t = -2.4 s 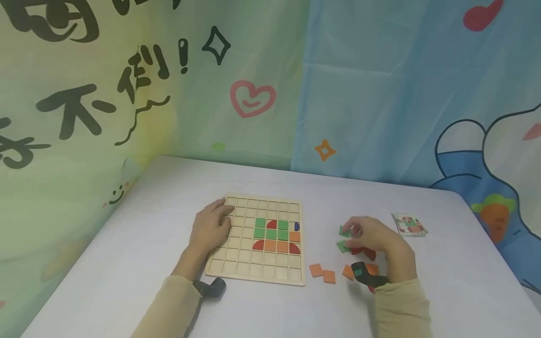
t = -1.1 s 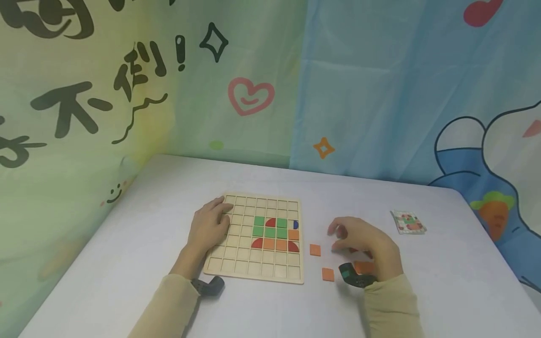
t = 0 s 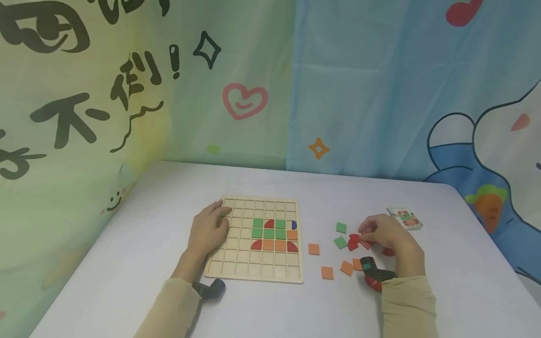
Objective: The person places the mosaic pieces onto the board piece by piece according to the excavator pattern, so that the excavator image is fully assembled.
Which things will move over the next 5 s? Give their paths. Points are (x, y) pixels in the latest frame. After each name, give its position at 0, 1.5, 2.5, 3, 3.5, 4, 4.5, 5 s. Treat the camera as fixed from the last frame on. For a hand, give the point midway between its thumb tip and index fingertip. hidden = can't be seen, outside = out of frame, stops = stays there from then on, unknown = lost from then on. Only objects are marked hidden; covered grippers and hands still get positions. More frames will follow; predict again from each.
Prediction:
orange square tile: (314, 249) (314, 249) (313, 249) (312, 249) (313, 243) (312, 237) (287, 244) (281, 255)
red quarter-circle tile: (366, 244) (307, 246) (292, 257) stops
right hand: (365, 234) (317, 240) (300, 252) (315, 244) (314, 241) (314, 237) (294, 241) (287, 251)

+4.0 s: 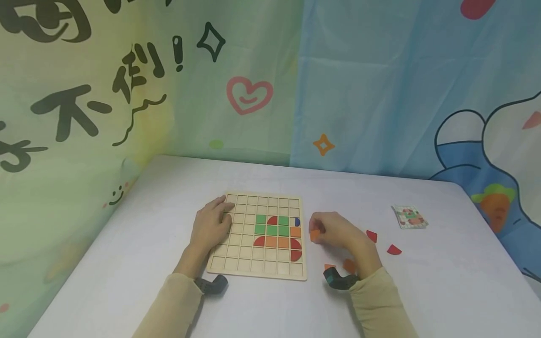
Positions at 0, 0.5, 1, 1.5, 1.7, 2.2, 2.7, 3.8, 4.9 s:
orange square tile: (315, 235) (290, 241) (284, 252) stops
orange square tile: (328, 267) (328, 267) (328, 267) (328, 267) (328, 267) (331, 271) (327, 265) (271, 253) (271, 253)
right hand: (318, 234) (297, 239) (290, 248) (292, 245) (303, 236) (332, 265) (331, 260) (277, 251) (285, 249)

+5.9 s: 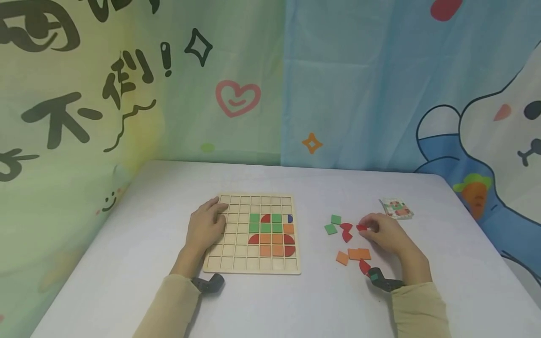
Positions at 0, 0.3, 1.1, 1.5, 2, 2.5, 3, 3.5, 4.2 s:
red quarter-circle tile: (362, 227) (366, 224) (295, 228) (262, 246) (253, 250) stops
orange square tile: (353, 253) (353, 253) (353, 253) (353, 253) (353, 253) (353, 253) (354, 254) (354, 254) (357, 235)
right hand: (362, 228) (364, 224) (301, 223) (267, 241) (258, 244) (259, 246) (320, 219) (354, 236) (360, 233)

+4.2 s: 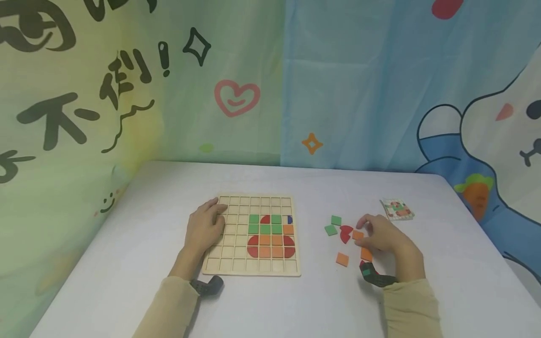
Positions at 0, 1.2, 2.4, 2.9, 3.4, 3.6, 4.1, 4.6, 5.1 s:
orange square tile: (358, 236) (245, 220) stops
red quarter-circle tile: (347, 229) (347, 229) (347, 229) (347, 229) (347, 229) (345, 227) (345, 223) (347, 221) (346, 216)
right hand: (360, 234) (252, 219) (258, 221) (295, 194) (347, 212) (348, 221) (349, 222) (350, 223) (350, 214)

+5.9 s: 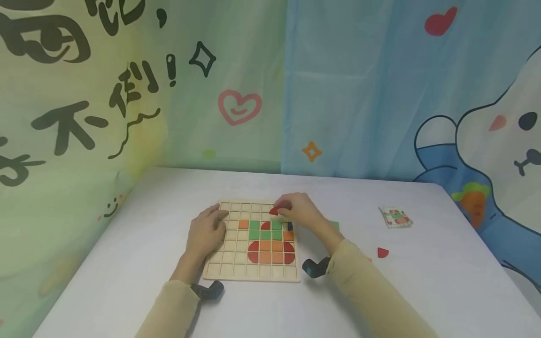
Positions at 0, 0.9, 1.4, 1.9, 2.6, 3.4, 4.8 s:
red quarter-circle tile: (275, 211) (255, 216) stops
orange square tile: (341, 265) (341, 265) (341, 265) (341, 265) (341, 265) (342, 266) (314, 240)
right hand: (283, 207) (263, 211) (262, 211) (259, 214) (337, 222) (347, 247) (322, 239)

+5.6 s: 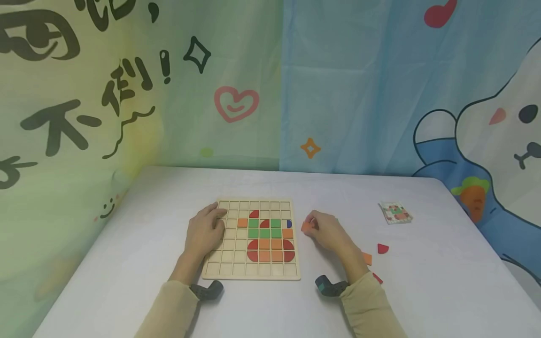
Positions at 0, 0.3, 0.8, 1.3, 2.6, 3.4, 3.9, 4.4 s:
orange square tile: (307, 227) (301, 216) (270, 210) (265, 214) stops
red quarter-circle tile: (344, 241) (344, 241) (344, 241) (344, 241) hidden (341, 243) (304, 232) (281, 207)
right hand: (311, 225) (303, 214) (275, 207) (271, 208) (294, 215) (340, 245) (300, 233) (284, 205)

